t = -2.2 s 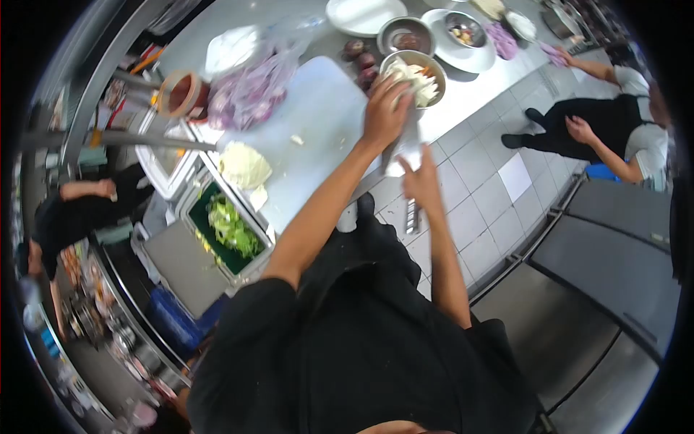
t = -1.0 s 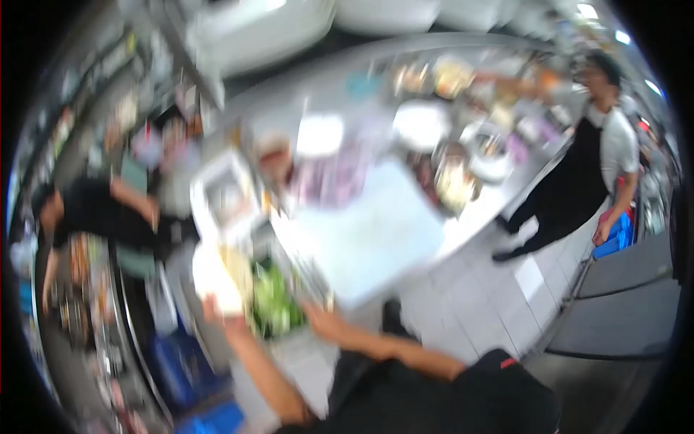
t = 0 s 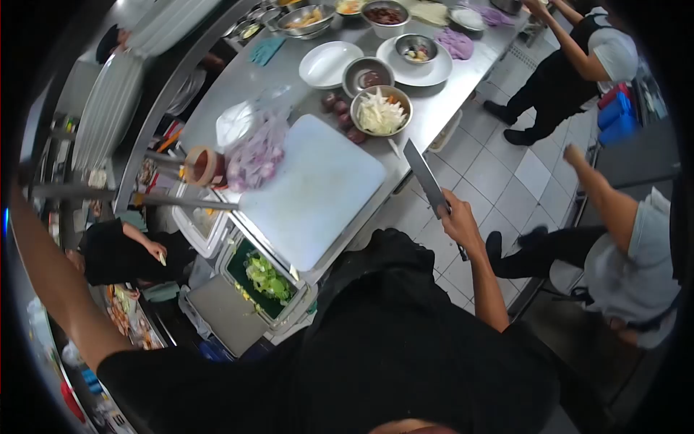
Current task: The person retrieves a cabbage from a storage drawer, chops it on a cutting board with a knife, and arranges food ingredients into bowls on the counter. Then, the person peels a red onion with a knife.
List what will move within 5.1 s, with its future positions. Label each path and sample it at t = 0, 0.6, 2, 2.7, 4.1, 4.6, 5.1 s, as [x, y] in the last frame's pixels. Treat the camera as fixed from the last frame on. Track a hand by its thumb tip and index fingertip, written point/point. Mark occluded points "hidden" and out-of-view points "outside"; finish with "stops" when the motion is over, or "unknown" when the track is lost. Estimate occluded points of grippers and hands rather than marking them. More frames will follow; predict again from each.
steel cleaver: [425, 177] [461, 181] [255, 244] hidden hidden hidden hidden
steel bowl of chopped cabbage and carrot: [382, 111] [382, 111] [382, 111] [382, 111] [436, 34] [423, 24] [425, 24]
handful of chopped cabbage: [380, 112] [380, 112] [380, 112] [380, 112] [430, 43] [418, 38] [424, 43]
small cabbage piece: [395, 148] [396, 142] [284, 275] [338, 136] [346, 18] hidden hidden
steel colander bowl: [305, 21] [305, 21] [305, 21] [305, 21] [305, 21] [308, 21] [332, 9]
metal tongs: hidden hidden hidden [316, 8] [316, 8] [316, 8] outside
golden fried strips: [307, 18] [307, 18] [307, 18] [307, 18] [307, 18] [308, 24] [323, 19]
right hand: [443, 205]/[439, 193] [466, 209]/[469, 195] [243, 243]/[246, 237] [412, 227]/[418, 219] [455, 29]/[449, 28] [443, 27]/[441, 26] outside

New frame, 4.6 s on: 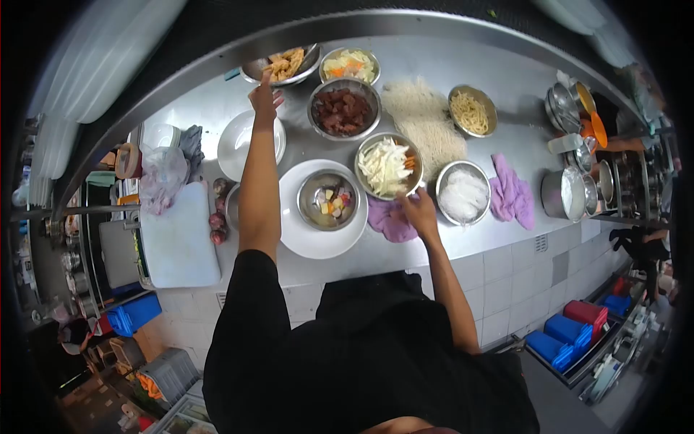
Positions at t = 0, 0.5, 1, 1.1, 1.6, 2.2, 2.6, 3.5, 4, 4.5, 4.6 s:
steel colander bowl: [282, 64] [288, 80] [365, 130] [373, 134] [393, 129] [276, 93] [285, 69] [266, 72] [278, 68] stops
metal tongs: [308, 51] [333, 61] [404, 165] [412, 172] [426, 185] [452, 192] [454, 210] [273, 71] hidden hidden hidden
golden fried strips: [285, 64] [285, 79] [363, 134] [371, 139] [390, 159] stops
bowl of yellow noodles: [472, 111] [472, 111] [472, 111] [472, 111] [472, 111] [472, 111] [472, 111] [472, 111] [462, 86] [449, 63] [448, 60]
bowl of mixed sliced vegetables: [349, 67] [349, 67] [349, 67] [349, 67] [349, 67] [349, 67] [349, 67] [349, 67] [349, 67] [373, 64] [373, 61]
block of dry rice vermicelli: [423, 122] [423, 122] [423, 122] [423, 122] [423, 122] [423, 122] [423, 122] [423, 122] [423, 122] [433, 104] [437, 95]
left hand: [268, 72]/[267, 83] [247, 83]/[243, 79] [323, 141]/[317, 147] [335, 146]/[328, 152] [361, 150]/[360, 155] [237, 118]/[231, 126] [275, 58]/[277, 54] [246, 82]/[246, 87] [321, 74]/[317, 87] [351, 52]/[353, 57] [353, 50]/[354, 53]
right hand: [402, 193]/[410, 184] [403, 115]/[430, 78] [426, 180]/[438, 170] [434, 187]/[445, 179] [444, 193]/[459, 187] [490, 209]/[484, 224] [480, 228]/[469, 237] [366, 100]/[382, 92] [471, 96]/[465, 96] [436, 116]/[431, 98] [438, 98]/[433, 84]

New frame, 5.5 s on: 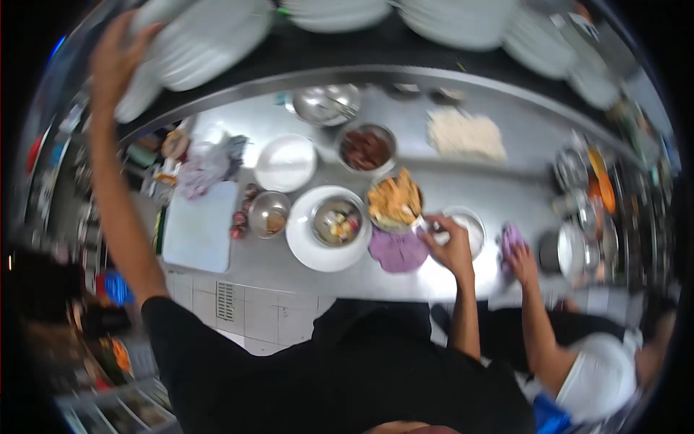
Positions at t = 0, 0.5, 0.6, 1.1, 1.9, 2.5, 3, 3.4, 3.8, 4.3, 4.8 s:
block of dry rice vermicelli: [466, 133] [466, 133] [466, 133] [488, 139] [493, 142] stops
white plate: [157, 13] [129, 200] [212, 249] [443, 121] [424, 117] stops
left hand: [151, 28]/[140, 13] [83, 315]/[69, 265] [152, 323]/[141, 276] [442, 131]/[434, 113] [351, 182]/[341, 173] [234, 229]/[225, 220] [206, 226]/[202, 222] [210, 228]/[208, 224] [210, 227]/[208, 223] [442, 139]/[446, 106] unknown
right hand: [423, 235]/[427, 216] [457, 201]/[461, 185] [467, 182]/[471, 166] [475, 153]/[484, 140] [422, 280]/[423, 256] [391, 266]/[387, 242] [379, 280]/[387, 261] [384, 269]/[387, 262] [389, 267]/[393, 262] unknown

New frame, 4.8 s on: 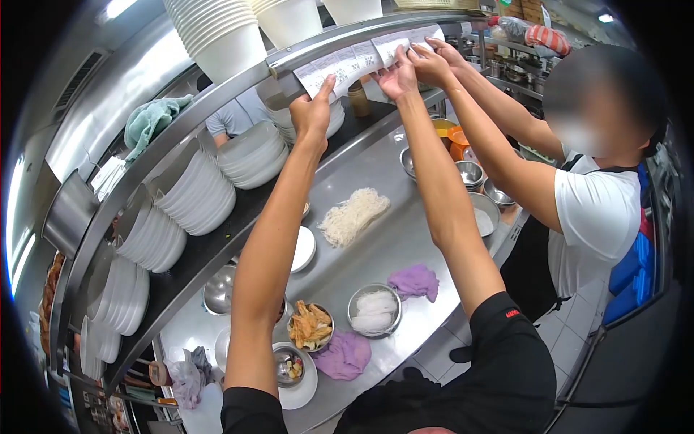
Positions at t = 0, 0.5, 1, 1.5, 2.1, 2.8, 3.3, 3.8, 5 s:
bunch of paper order tickets: [347, 67] [312, 106] [197, 280] [129, 324] [98, 128] [92, 126] hidden hidden hidden
left hand: [334, 74]/[329, 81] [294, 130]/[298, 125] [177, 296]/[196, 285] [123, 342]/[124, 324] [52, 230]/[44, 227] [87, 135]/[89, 130] [94, 154]/[95, 163] [102, 167]/[98, 175] [111, 170]/[106, 163]
right hand: [409, 40]/[390, 40] [329, 99]/[327, 99] [208, 270]/[211, 258] [139, 333]/[141, 311] [90, 118]/[100, 115] [88, 122]/[94, 122] [221, 77]/[214, 72] [123, 144]/[122, 118] [383, 375]/[385, 359]

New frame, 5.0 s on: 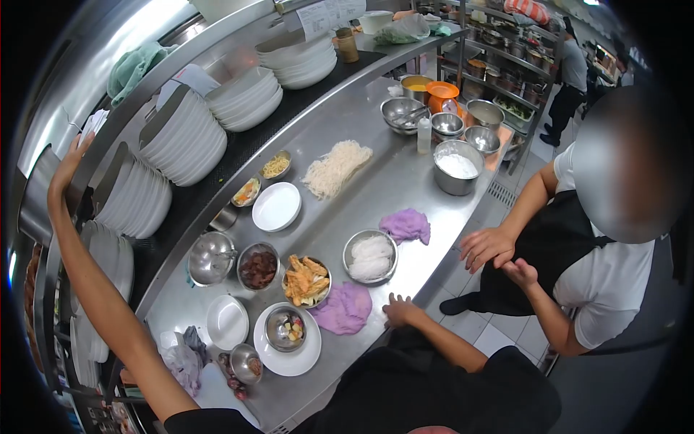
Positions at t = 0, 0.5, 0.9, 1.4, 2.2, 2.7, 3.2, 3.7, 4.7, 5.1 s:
red onion: [240, 394] [240, 394] [240, 394] [240, 394] [240, 394] [237, 396] [205, 415] [191, 426] [202, 418] outside
yellow-handled knife: hidden hidden hidden hidden hidden hidden [157, 400] [154, 398] outside [221, 433]
left hand: [87, 134]/[80, 133] [84, 135]/[77, 136] [91, 136]/[82, 140] [105, 268]/[99, 273] outside outside [169, 424]/[168, 421] [161, 391]/[161, 389] [213, 417]/[207, 409] [200, 429]/[208, 431]
right hand: [387, 325]/[386, 308] [391, 317]/[389, 303] [392, 316]/[387, 301] [395, 316]/[387, 304] [266, 419]/[255, 415] [242, 405]/[229, 398] [208, 422]/[199, 415] outside/[192, 425] outside outside

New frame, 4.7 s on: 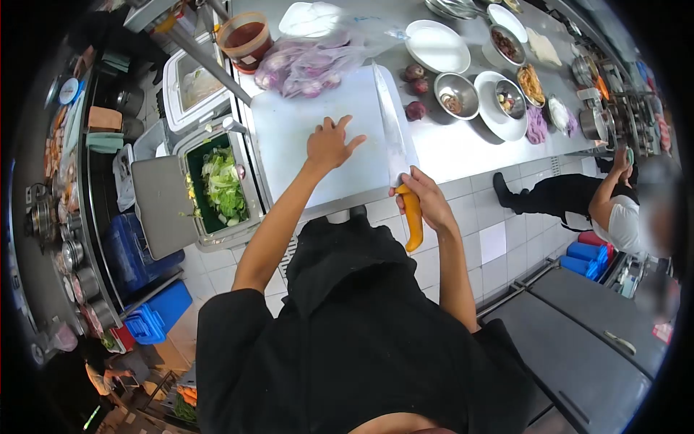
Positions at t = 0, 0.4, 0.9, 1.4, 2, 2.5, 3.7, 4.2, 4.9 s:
steel colander bowl: outside outside outside outside [454, 1] [520, 56] outside stops
metal tongs: [471, 7] [471, 7] [471, 7] [471, 7] [477, 5] [518, 75] [446, 3] [446, 3] hidden
red onion: [329, 132] [314, 173] [283, 168] hidden hidden [301, 133] [301, 133] [301, 136] [238, 196]
yellow-handled knife: [399, 163] [392, 163] [342, 139] [362, 140] [362, 140] [362, 140] [362, 140] [334, 128] [224, 168]
fried chicken chunks: hidden [461, 5] [461, 5] [461, 5] [459, 8] [517, 73] [500, 85] stops
left hand: [357, 136]/[344, 121] [313, 153]/[318, 163] [276, 153]/[280, 157] [366, 76]/[351, 62] outside [503, 41]/[500, 39] [423, 25]/[413, 19] [308, 136]/[297, 125] [222, 178]/[238, 182]
right hand: [403, 171]/[399, 179] [389, 169]/[399, 181] [349, 147]/[363, 144] [445, 99]/[454, 95] [532, 78]/[539, 75] [533, 93]/[536, 85] [425, 86]/[425, 81] [342, 135]/[355, 126] [226, 214]/[255, 176]

